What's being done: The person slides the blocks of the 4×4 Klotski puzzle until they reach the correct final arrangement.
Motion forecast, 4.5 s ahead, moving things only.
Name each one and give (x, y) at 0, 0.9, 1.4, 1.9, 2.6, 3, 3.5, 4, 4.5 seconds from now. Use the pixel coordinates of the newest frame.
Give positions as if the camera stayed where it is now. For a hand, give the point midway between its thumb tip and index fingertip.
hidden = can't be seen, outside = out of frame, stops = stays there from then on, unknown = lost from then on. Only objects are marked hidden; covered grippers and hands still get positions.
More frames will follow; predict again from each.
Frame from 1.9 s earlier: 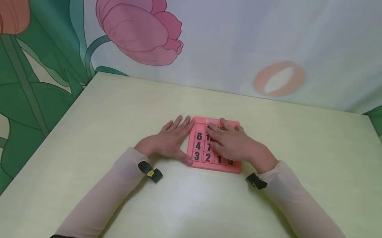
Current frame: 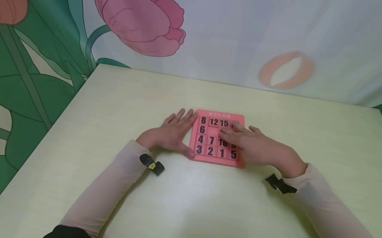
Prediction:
pink number 7 tile: (212, 141) (213, 131) (213, 130) (213, 130) (213, 130) (213, 130) (213, 130) (213, 130) (220, 131)
pink number 10 tile: (223, 142) (223, 142) (223, 142) (222, 141) (213, 140) stops
pink number 11 tile: (223, 132) (223, 132) (223, 132) (223, 132) (223, 132) (224, 131) (223, 140) stops
right hand: (227, 139) (220, 139) (225, 148) (228, 146) (218, 146) (219, 143) (222, 150) (233, 141) unknown

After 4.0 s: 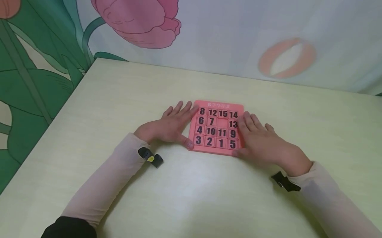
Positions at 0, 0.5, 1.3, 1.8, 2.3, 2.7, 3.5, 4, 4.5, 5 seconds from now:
pink number 7 tile: (212, 122) (218, 123) (221, 123) stops
pink number 6 tile: (201, 121) (207, 122) (211, 122) stops
pink number 4 tile: (199, 130) (199, 130) (199, 130) (199, 130) (199, 130) (200, 121) stops
pink number 3 tile: (198, 140) (198, 140) (198, 140) (198, 140) (198, 141) (199, 130) stops
pink number 2 tile: (209, 141) (209, 141) (209, 141) (209, 141) (209, 141) (209, 141) (199, 140) stops
pink number 1 tile: (221, 143) (221, 143) (221, 143) (221, 143) hidden hidden hidden (210, 142) stops
pink number 5 tile: (233, 145) (233, 145) (233, 145) (233, 145) hidden hidden hidden hidden (232, 144) (221, 144)
left hand: (197, 126) (199, 134) (198, 128) (196, 128) stops

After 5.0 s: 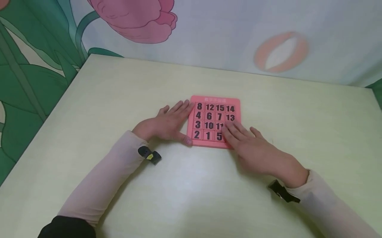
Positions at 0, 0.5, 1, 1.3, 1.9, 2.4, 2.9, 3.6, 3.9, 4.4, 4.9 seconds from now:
pink number 1 tile: (208, 136) (208, 136) (208, 136) (208, 136) (208, 136) (208, 136) (208, 136) (208, 136) (208, 136) (210, 133) (220, 133)
pink number 9 tile: (230, 128) (230, 137) (230, 123) stops
pink number 13 tile: (230, 118) (230, 118) (230, 119) (230, 127) (230, 120) (230, 114) stops
right hand: (224, 139) (224, 145) (219, 134) (218, 136) (219, 136) (232, 145) (231, 147) (224, 139) (215, 146) stops

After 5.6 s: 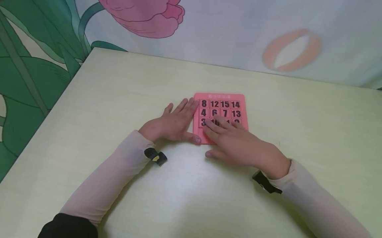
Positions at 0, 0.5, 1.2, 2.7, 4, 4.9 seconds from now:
pink number 4 tile: (204, 113) (204, 113) (203, 123) stops
pink number 3 tile: (203, 122) (203, 132) stops
pink number 15 tile: (225, 104) (225, 104) (225, 104) (216, 105) stops
right hand: (205, 140) (204, 143) (200, 124) (204, 119) (234, 106) (230, 104)

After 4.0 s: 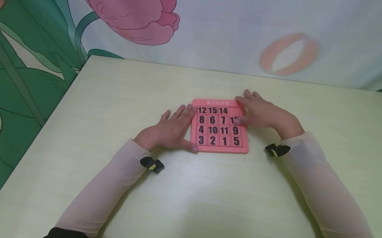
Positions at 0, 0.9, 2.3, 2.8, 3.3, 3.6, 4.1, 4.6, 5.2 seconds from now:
pink number 3 tile: (201, 140) (201, 140) (201, 140) (201, 140) (201, 140) (201, 140) (201, 140) (201, 140) (213, 140)
pink number 1 tile: (224, 141) (224, 141) (224, 141) (224, 141) (225, 142) (237, 141) hidden hidden hidden
pink number 5 tile: (236, 141) (236, 141) (236, 141) (236, 143) (236, 131) stops
pink number 9 tile: (235, 131) (235, 131) (236, 128) (235, 120) stops
pink number 13 tile: (235, 120) (235, 120) (234, 111) stops
right hand: (232, 110) (228, 109) (231, 114) (231, 118) (226, 118) (226, 121) (217, 120) (210, 117) (205, 131)

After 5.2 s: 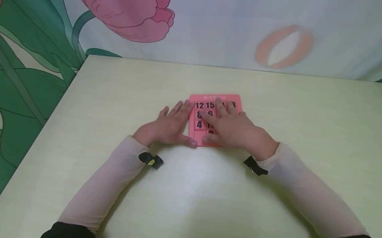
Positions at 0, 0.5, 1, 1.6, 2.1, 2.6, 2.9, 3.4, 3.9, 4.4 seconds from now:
pink number 8 tile: (199, 115) (199, 115) (199, 124) stops
pink number 12 tile: (200, 106) (200, 106) (200, 106) (200, 115) stops
pink number 4 tile: (199, 125) (200, 135) stops
pink number 9 tile: (232, 115) (232, 115) (232, 115) hidden hidden hidden hidden (232, 116) (231, 106) (231, 106)
pink number 13 tile: (232, 105) (232, 105) (232, 105) (232, 105) (232, 105) (232, 105) (229, 105) (221, 106) stops
pink number 15 tile: (210, 105) (210, 105) (210, 105) (210, 105) (199, 106) stops
pink number 14 tile: (221, 105) (221, 105) (221, 105) (221, 105) (221, 105) (212, 106) stops
right hand: (203, 126) (204, 139) (207, 138) (208, 128) (204, 123) (205, 120) (210, 118) (236, 118) (232, 117) (225, 107)

